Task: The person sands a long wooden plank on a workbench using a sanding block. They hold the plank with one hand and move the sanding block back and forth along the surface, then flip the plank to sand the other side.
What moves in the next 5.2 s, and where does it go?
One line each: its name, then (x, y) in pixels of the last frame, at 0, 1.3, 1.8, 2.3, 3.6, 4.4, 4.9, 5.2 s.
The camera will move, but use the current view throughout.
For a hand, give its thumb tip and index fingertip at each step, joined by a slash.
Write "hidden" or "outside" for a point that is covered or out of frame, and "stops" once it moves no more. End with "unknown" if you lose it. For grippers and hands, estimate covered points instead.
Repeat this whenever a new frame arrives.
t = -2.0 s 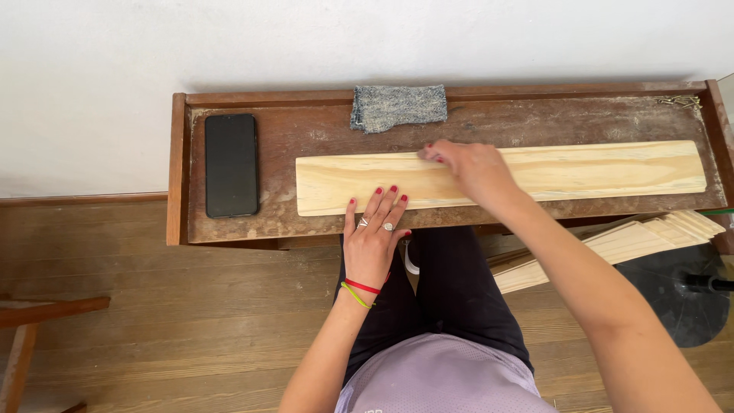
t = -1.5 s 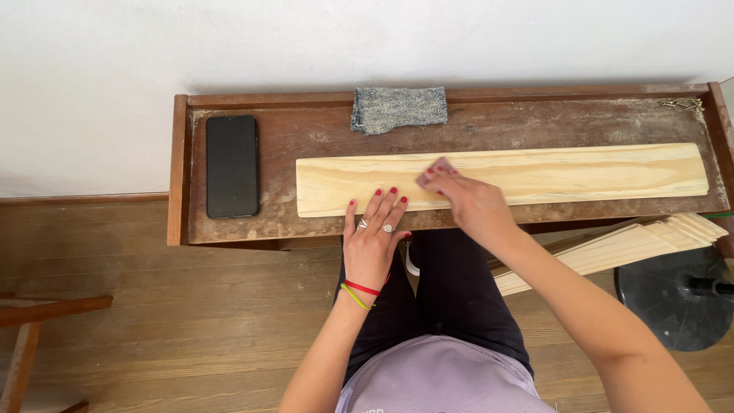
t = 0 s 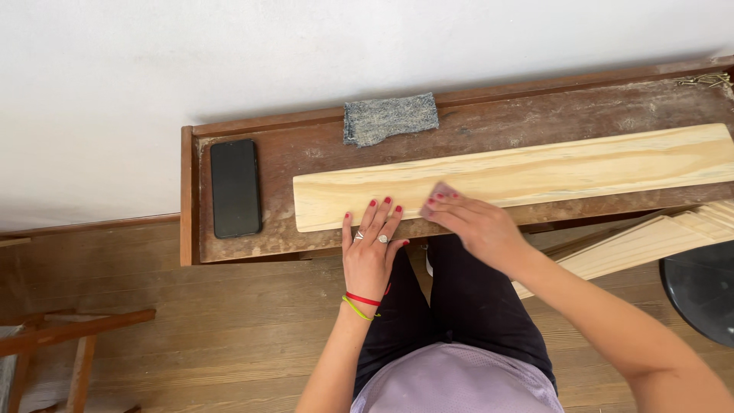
small pinkish folded sandpaper block: (439, 200) (396, 157) (387, 160) (399, 158) (436, 153) (455, 174) (453, 191) (425, 169)
right hand: (445, 219)/(429, 217) (394, 155)/(392, 157) (390, 161)/(383, 162) (402, 158)/(395, 159) (438, 152)/(431, 154) (466, 192)/(442, 187) (469, 212)/(449, 207) (439, 190)/(413, 180)

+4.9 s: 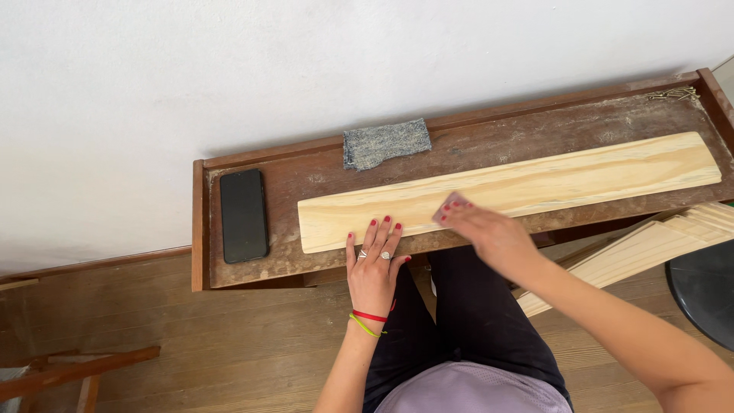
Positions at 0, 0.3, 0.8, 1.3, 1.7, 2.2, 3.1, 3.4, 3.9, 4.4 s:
small pinkish folded sandpaper block: (451, 209) (422, 190) (445, 186) (460, 179) (456, 207) (410, 178) (423, 170) (410, 175) (438, 176) (444, 191)
left hand: (410, 258)/(401, 225) (408, 257)/(399, 224) (409, 257)/(400, 224) (409, 258)/(399, 225) (409, 257)/(400, 225) (438, 251)/(434, 213) (439, 250)/(433, 212) (438, 250)/(433, 212) (439, 251)/(427, 210) (440, 252)/(419, 209)
right hand: (467, 228)/(448, 224) (438, 208)/(412, 200) (448, 205)/(434, 200) (464, 198)/(450, 192) (466, 227)/(453, 223) (413, 177)/(411, 177) (426, 168)/(421, 169) (413, 175)/(408, 175) (442, 197)/(423, 188) (452, 211)/(436, 203)

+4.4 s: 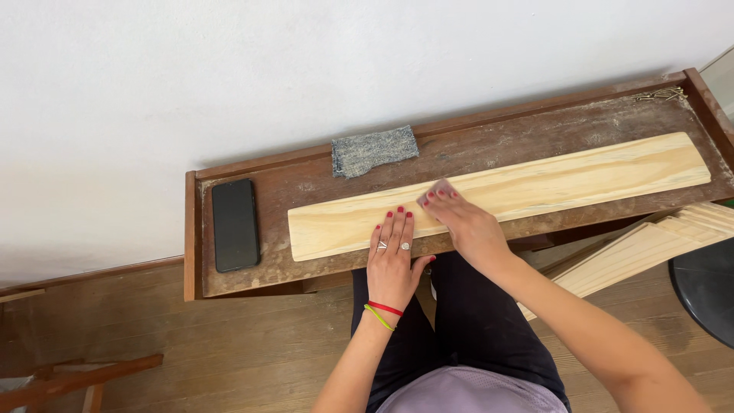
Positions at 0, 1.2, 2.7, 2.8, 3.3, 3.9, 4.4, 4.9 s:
small pinkish folded sandpaper block: (436, 196) (475, 205) (465, 166) (449, 169) (454, 168) (471, 199) (467, 208) (478, 218)
left hand: (433, 258)/(411, 215) (434, 257)/(412, 215) (456, 252)/(450, 213) (455, 251)/(450, 213) (454, 251)/(445, 209) (454, 253)/(436, 205) stops
right hand: (444, 216)/(428, 208) (487, 224)/(469, 219) (468, 162)/(467, 165) (448, 169)/(446, 170) (455, 188)/(439, 182) (477, 225)/(460, 215) (471, 227)/(453, 220) (482, 240)/(466, 233)

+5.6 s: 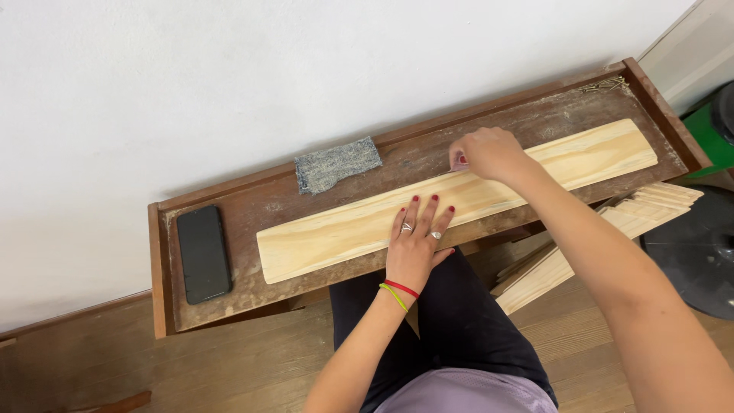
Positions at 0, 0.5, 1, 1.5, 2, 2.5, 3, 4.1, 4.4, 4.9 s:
small pinkish folded sandpaper block: (459, 164) (447, 165) (450, 168) (473, 165) (475, 174) (457, 187) (453, 196) (455, 163) (449, 168) (497, 168)
left hand: (451, 249)/(454, 207) (452, 249)/(454, 208) (455, 247)/(449, 202) (431, 255)/(412, 211) (433, 256)/(414, 212) (432, 256)/(413, 211) (430, 258)/(414, 215) (464, 248)/(461, 194) (465, 247)/(461, 194) (476, 247)/(460, 187)
right hand: (466, 155)/(453, 163) (451, 157)/(445, 169) (462, 181)/(434, 176) (470, 182)/(452, 177) (475, 192)/(461, 185) (462, 204)/(442, 198) (458, 215)/(441, 211) (462, 155)/(449, 161) (452, 161)/(442, 165) (507, 188)/(486, 182)

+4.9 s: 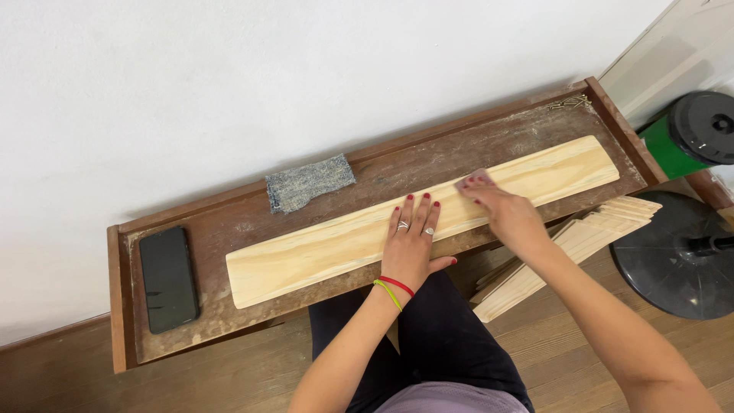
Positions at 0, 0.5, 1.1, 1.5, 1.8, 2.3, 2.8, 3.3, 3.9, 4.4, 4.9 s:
small pinkish folded sandpaper block: (473, 184) (493, 183) (462, 198) (492, 196) (492, 209) (485, 163) (506, 159) (514, 159) (478, 183) (492, 195) (510, 196)
left hand: (454, 262)/(438, 203) (452, 261)/(435, 202) (452, 260)/(431, 203) (453, 260)/(431, 203) (453, 260)/(433, 204) (471, 262)/(474, 201) (471, 256)/(474, 202) (461, 232)/(473, 201) (451, 233)/(449, 198) stops
right hand: (483, 203)/(462, 198) (506, 198)/(483, 191) (471, 216)/(454, 211) (492, 210)/(475, 204) (502, 224)/(479, 218) (494, 156)/(479, 165) (515, 156)/(500, 160) (520, 176)/(495, 164) (472, 204)/(464, 194) (489, 208)/(479, 203) (506, 204)/(503, 206)

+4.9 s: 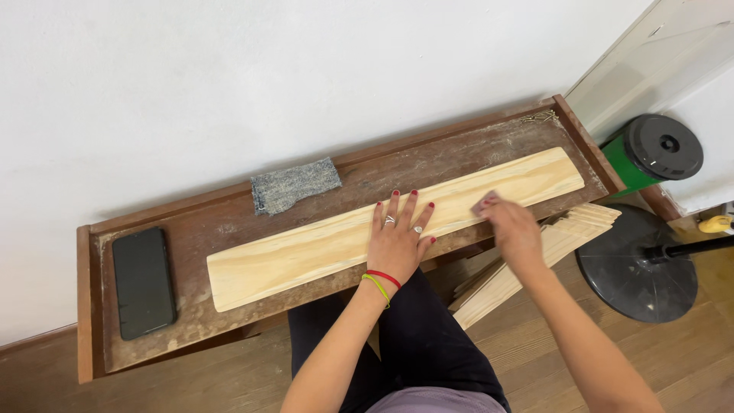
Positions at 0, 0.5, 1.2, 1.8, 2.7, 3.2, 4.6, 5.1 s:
small pinkish folded sandpaper block: (486, 204) (492, 205) (458, 177) (481, 163) (529, 169) (509, 167) (487, 208) (477, 215)
right hand: (483, 212)/(480, 214) (490, 213)/(489, 216) (462, 174)/(459, 179) (480, 159)/(481, 159) (535, 181)/(517, 172) (513, 178)/(495, 172) (484, 226)/(472, 218) (473, 234)/(463, 228)

